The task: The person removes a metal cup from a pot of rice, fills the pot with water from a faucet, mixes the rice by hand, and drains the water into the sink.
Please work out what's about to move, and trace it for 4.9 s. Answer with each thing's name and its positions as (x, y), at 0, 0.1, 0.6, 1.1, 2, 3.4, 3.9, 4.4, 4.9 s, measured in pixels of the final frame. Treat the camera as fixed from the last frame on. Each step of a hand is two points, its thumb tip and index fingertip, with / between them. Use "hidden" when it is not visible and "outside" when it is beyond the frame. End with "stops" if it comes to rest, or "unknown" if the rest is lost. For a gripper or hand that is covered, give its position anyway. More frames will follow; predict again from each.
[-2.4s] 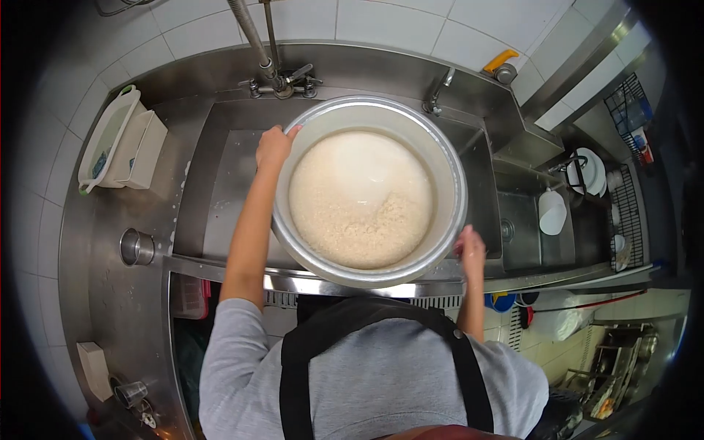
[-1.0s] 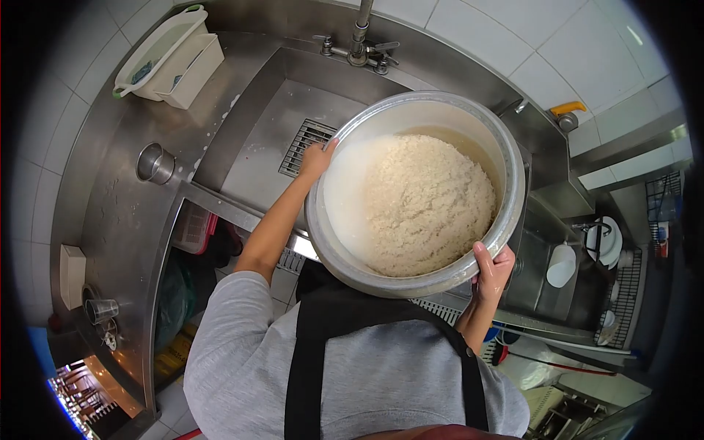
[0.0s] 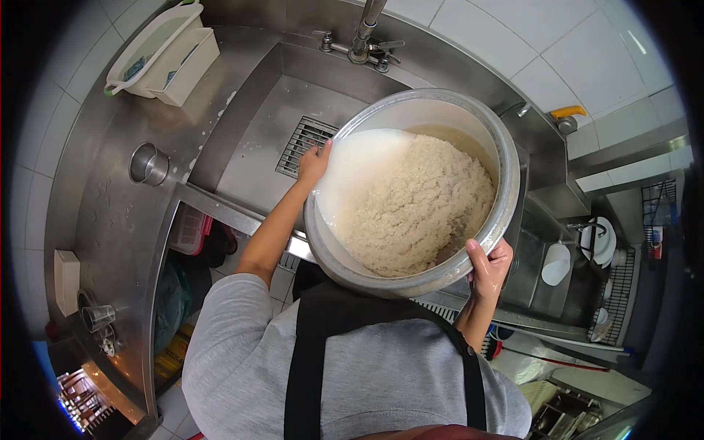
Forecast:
left hand: (331, 143)/(316, 150) (330, 143)/(316, 151) (330, 142)/(322, 157) (327, 142)/(322, 160) stops
right hand: (469, 239)/(474, 245) (468, 238)/(472, 244) (463, 236)/(466, 240) (459, 232)/(463, 235) (450, 233)/(455, 237) (441, 238)/(447, 245) (443, 235)/(449, 238) (443, 230)/(448, 234) (442, 229)/(448, 230)

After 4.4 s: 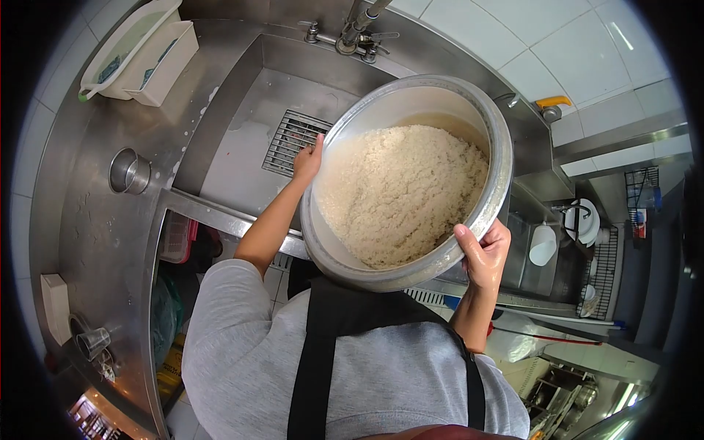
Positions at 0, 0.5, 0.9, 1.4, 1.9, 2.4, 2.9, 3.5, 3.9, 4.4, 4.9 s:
large metal pot of rice: (407, 183) (406, 182) (405, 182) (414, 187) (425, 180) (424, 154) (426, 168) (423, 172) (432, 167) (428, 170) (427, 170)
left hand: (322, 136)/(318, 156) (321, 136)/(318, 156) (320, 136)/(317, 158) (321, 118)/(314, 135) (352, 92)/(337, 107) (382, 81)/(354, 77) (385, 93)/(355, 91) (380, 97)/(350, 94) (385, 95)/(359, 94) (375, 102)/(348, 102) (381, 101)/(355, 101)
right hand: (458, 224)/(462, 227) (458, 223)/(461, 223) (456, 225)/(459, 225) (482, 245)/(481, 242) (488, 230)/(482, 227) (497, 174)/(483, 183) (465, 145)/(466, 151) (478, 145)/(476, 149) (485, 146)/(488, 150) stops

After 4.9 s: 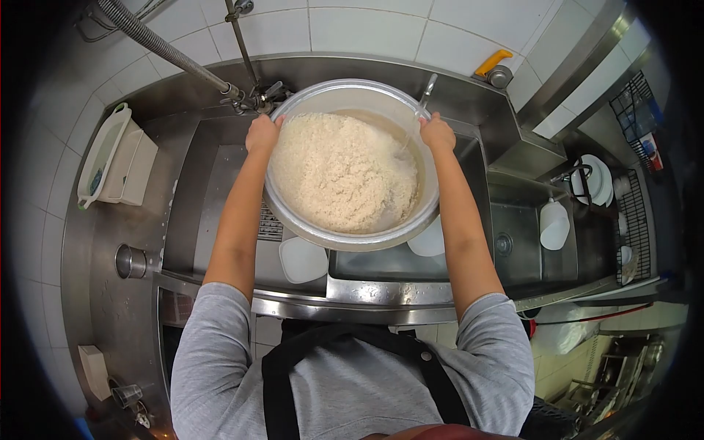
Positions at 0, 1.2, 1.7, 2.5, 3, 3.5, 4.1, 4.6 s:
right hand: (423, 120)/(434, 120) (421, 121)/(435, 121) (422, 120)/(435, 120) (411, 121)/(425, 110) (292, 181)/(283, 160) (368, 158)/(370, 134) (384, 142)/(397, 145) (393, 128)/(394, 135)

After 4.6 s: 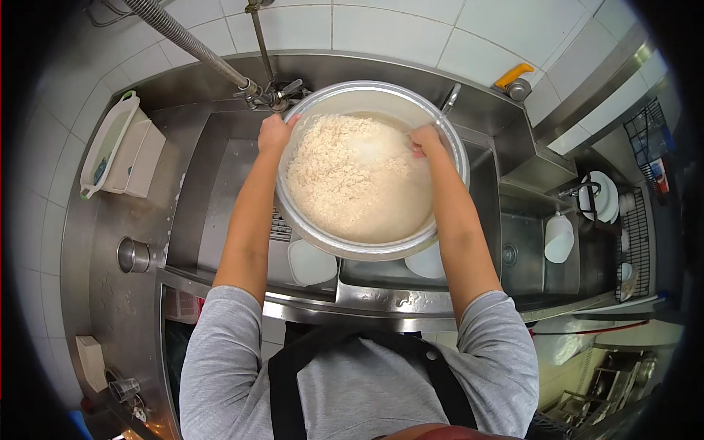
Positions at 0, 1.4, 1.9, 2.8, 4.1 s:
large metal pot of rice: (372, 170) hidden (369, 175) (357, 211) (358, 211)
right hand: (409, 134)/(410, 141) (446, 133)/(460, 128) (455, 166)/(468, 166) (433, 113)/(446, 108) (419, 152)/(417, 155)

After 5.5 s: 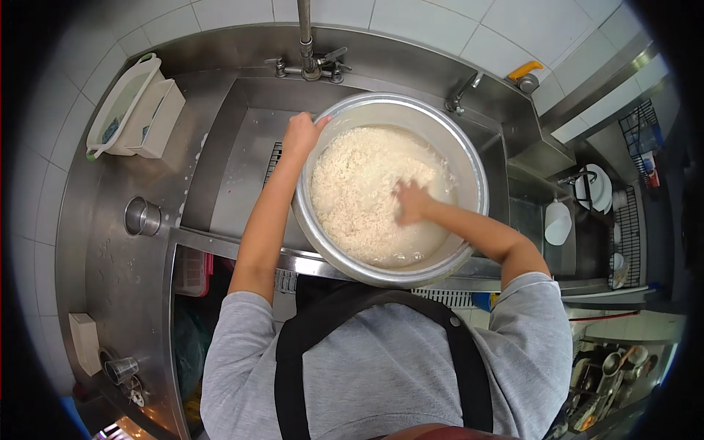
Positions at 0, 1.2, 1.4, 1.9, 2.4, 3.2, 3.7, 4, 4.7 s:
right hand: (401, 230)/(389, 192) (375, 163)/(376, 151) (346, 167)/(343, 145) (395, 217)/(375, 191) (388, 218)/(367, 196) (370, 156)/(385, 140) (411, 188)/(419, 190) (383, 183)/(372, 169) (391, 202)/(371, 186)

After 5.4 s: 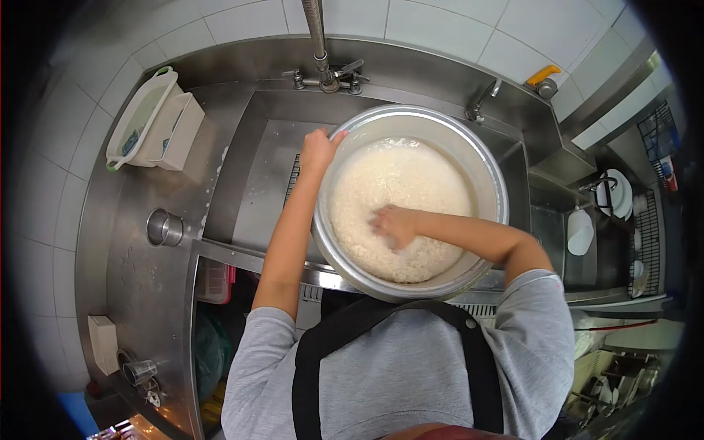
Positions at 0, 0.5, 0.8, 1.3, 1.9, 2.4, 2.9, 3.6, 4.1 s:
right hand: (398, 247)/(375, 233) (375, 245)/(361, 233) (365, 202)/(370, 179) (403, 174)/(412, 163) (418, 237)/(391, 217) (400, 225)/(384, 200) (387, 167)/(386, 169) (380, 162)/(387, 143) (411, 179)/(415, 169)

